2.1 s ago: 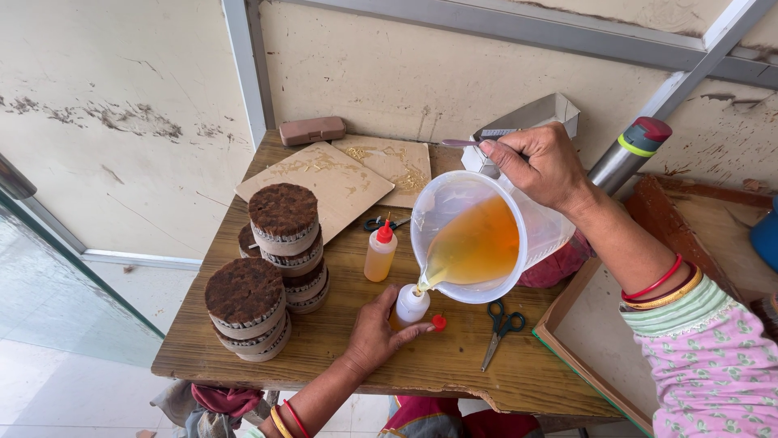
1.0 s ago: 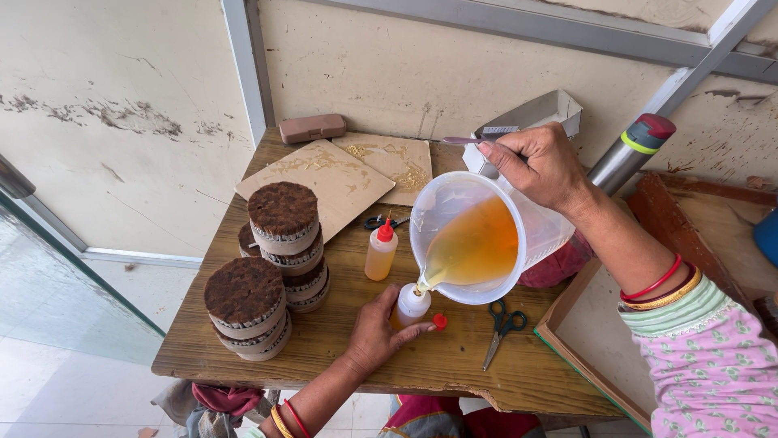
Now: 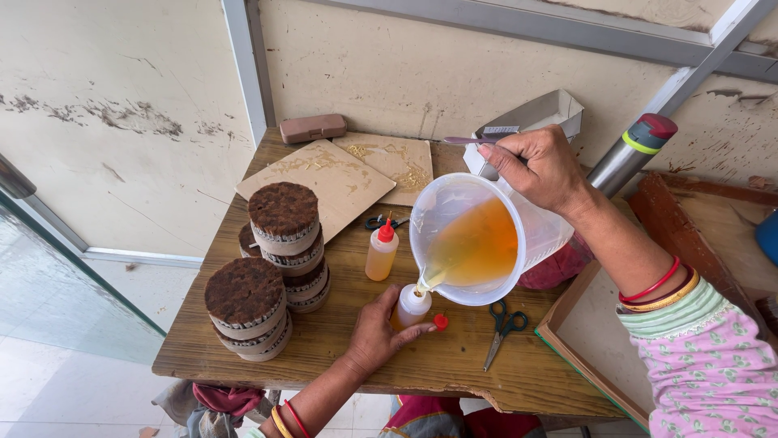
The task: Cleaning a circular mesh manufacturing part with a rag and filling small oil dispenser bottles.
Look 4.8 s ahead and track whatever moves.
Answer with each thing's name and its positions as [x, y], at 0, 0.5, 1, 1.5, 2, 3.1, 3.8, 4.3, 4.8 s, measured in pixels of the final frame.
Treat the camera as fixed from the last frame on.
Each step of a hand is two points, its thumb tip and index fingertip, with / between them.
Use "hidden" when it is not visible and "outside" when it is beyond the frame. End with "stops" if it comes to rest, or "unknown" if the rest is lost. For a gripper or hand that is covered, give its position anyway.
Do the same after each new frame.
clear plastic measuring jug: [479, 238] [481, 238] [481, 238] [482, 240] [518, 230] [529, 139] [471, 113] [445, 107] [440, 117]
large stained cardboard sheet: [323, 183] [323, 183] [323, 183] [323, 183] [323, 183] [323, 183] [323, 183] [320, 179] [309, 167]
small oil dispenser bottle: [412, 307] [413, 306] [411, 306] [415, 306] [432, 283] [412, 320] stops
left hand: [433, 330]/[413, 290] [433, 330]/[413, 290] [433, 328]/[413, 292] [435, 329]/[418, 294] [459, 304]/[436, 265] [412, 345]/[386, 287] [224, 211]/[202, 197] [262, 202]/[233, 185] [221, 169]/[220, 180]
right hand: [484, 151]/[489, 164] [490, 152]/[503, 173] [496, 152]/[510, 181] [504, 156]/[518, 186] [565, 137]/[562, 177] [611, 56]/[597, 93] [551, 49]/[540, 83] [518, 50]/[507, 82] [510, 61]/[500, 93]

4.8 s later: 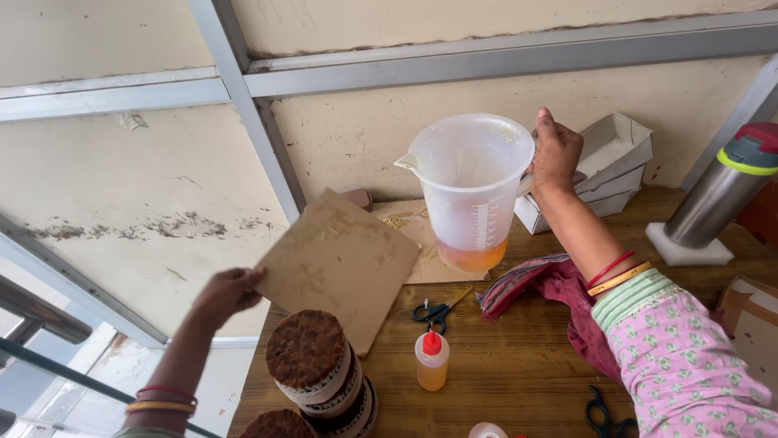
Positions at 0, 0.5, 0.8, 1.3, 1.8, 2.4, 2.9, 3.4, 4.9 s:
clear plastic measuring jug: [470, 192] [432, 208] [424, 214] [412, 236] stops
large stained cardboard sheet: [338, 265] [225, 103] [412, 129] [476, 185] [439, 166] [405, 190] stops
small oil dispenser bottle: [487, 432] [487, 432] [487, 432] [487, 432] [487, 432] [487, 432] outside [516, 219] hidden
left hand: [258, 272]/[259, 281] [117, 171]/[95, 158] [318, 177]/[320, 170] [400, 227]/[391, 187] [417, 217]/[419, 194] [427, 247]/[423, 209] outside/[486, 411] [525, 231]/[509, 183] unknown
right hand: [543, 110]/[538, 146] [493, 139]/[485, 167] [490, 146]/[476, 167] [583, 186]/[576, 183] outside outside outside outside outside

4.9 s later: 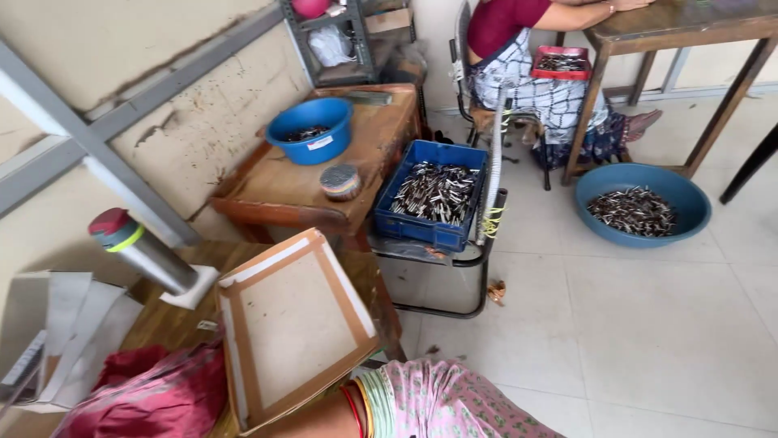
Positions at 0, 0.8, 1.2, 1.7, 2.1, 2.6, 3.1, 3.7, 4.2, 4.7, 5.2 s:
right hand: [287, 418]/[261, 413] outside outside outside outside outside outside outside outside outside outside

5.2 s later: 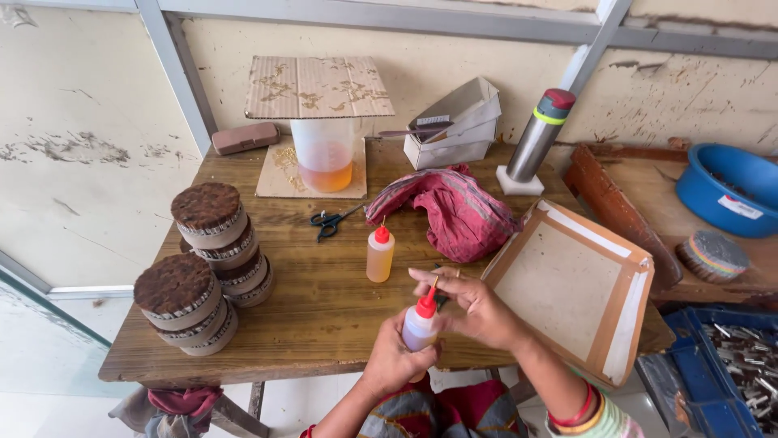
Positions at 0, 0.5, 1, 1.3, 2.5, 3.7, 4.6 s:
small oil dispenser bottle: [418, 331] [412, 320] [396, 317] [400, 304] stops
red nozzle cap: [427, 305] [422, 285] [435, 281] [433, 302] [454, 319] [474, 307] [454, 336]
left hand: [440, 349]/[436, 329] [428, 338]/[423, 318] [420, 330]/[394, 288] [420, 328]/[420, 311] [433, 347]/[449, 326] [444, 377]/[438, 379] [440, 350]/[439, 347]
right hand: [429, 326]/[414, 284] [427, 298]/[415, 263] [452, 278]/[434, 267] [446, 310]/[434, 294] [455, 326]/[442, 308] [477, 292]/[453, 302] [455, 330]/[440, 323]

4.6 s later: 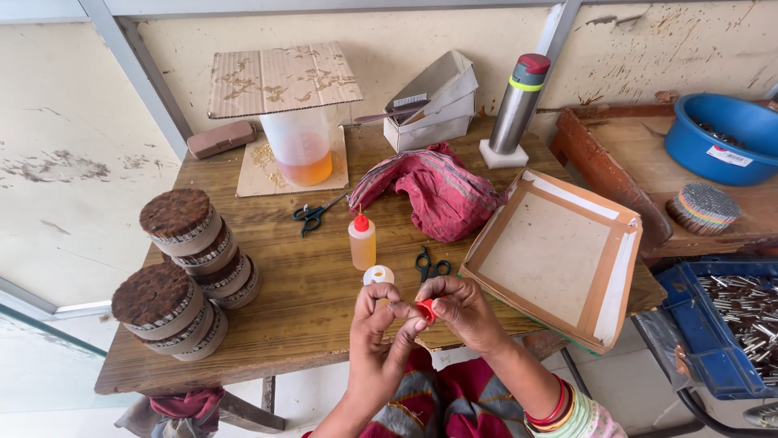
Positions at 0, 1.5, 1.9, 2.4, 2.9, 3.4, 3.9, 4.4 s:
small oil dispenser bottle: [378, 281] [385, 291] [387, 290] [384, 290] [381, 293] [381, 293] [385, 305] [377, 295]
red nozzle cap: [425, 310] hidden [404, 274] [401, 276] [405, 277] [382, 266] [378, 278] [378, 267]
left hand: [422, 326]/[420, 322] [374, 313]/[396, 284] [386, 300]/[382, 283] [385, 303]/[385, 283] [359, 322]/[357, 330] [358, 315]/[349, 293] [396, 312]/[339, 259] [394, 305]/[328, 247]
right hand: [438, 304]/[424, 299] [404, 281]/[390, 267] [406, 281]/[393, 267] [404, 284]/[393, 271] [404, 289]/[386, 269] [391, 277]/[368, 243] [392, 288]/[366, 264] [386, 284]/[379, 267]

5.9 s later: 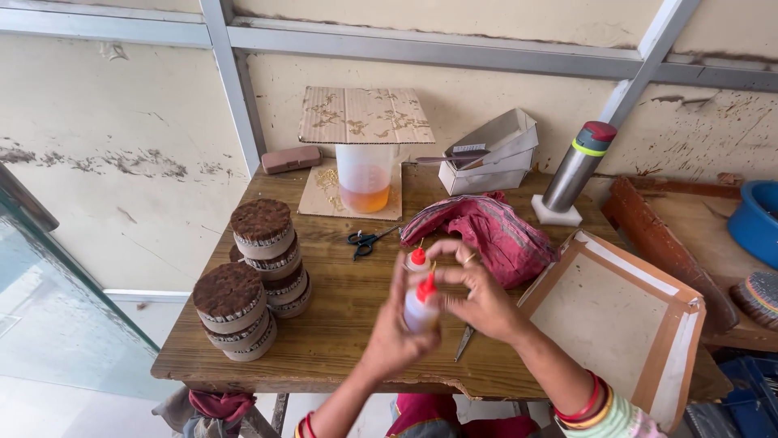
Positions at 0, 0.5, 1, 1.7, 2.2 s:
small oil dispenser bottle: [416, 269] [417, 253] [419, 239] [356, 222] [356, 222]
small oil dispenser bottle: [421, 313] [327, 215] [332, 218] stops
red nozzle cap: [418, 255] [423, 232] [423, 216] [355, 198] [355, 198]
red nozzle cap: [427, 288] [326, 195] stops
small dark-handled scissors: [368, 240] [368, 240] [383, 240] [338, 273] [341, 274]
left hand: [430, 322]/[398, 254] [350, 210]/[296, 196] [372, 253]/[367, 225] [352, 294]/[350, 266] [403, 382]/[409, 340]
right hand: [426, 306]/[419, 280] [400, 261]/[423, 214] [402, 239]/[421, 208] [363, 228]/[371, 203] [416, 304]/[416, 311]

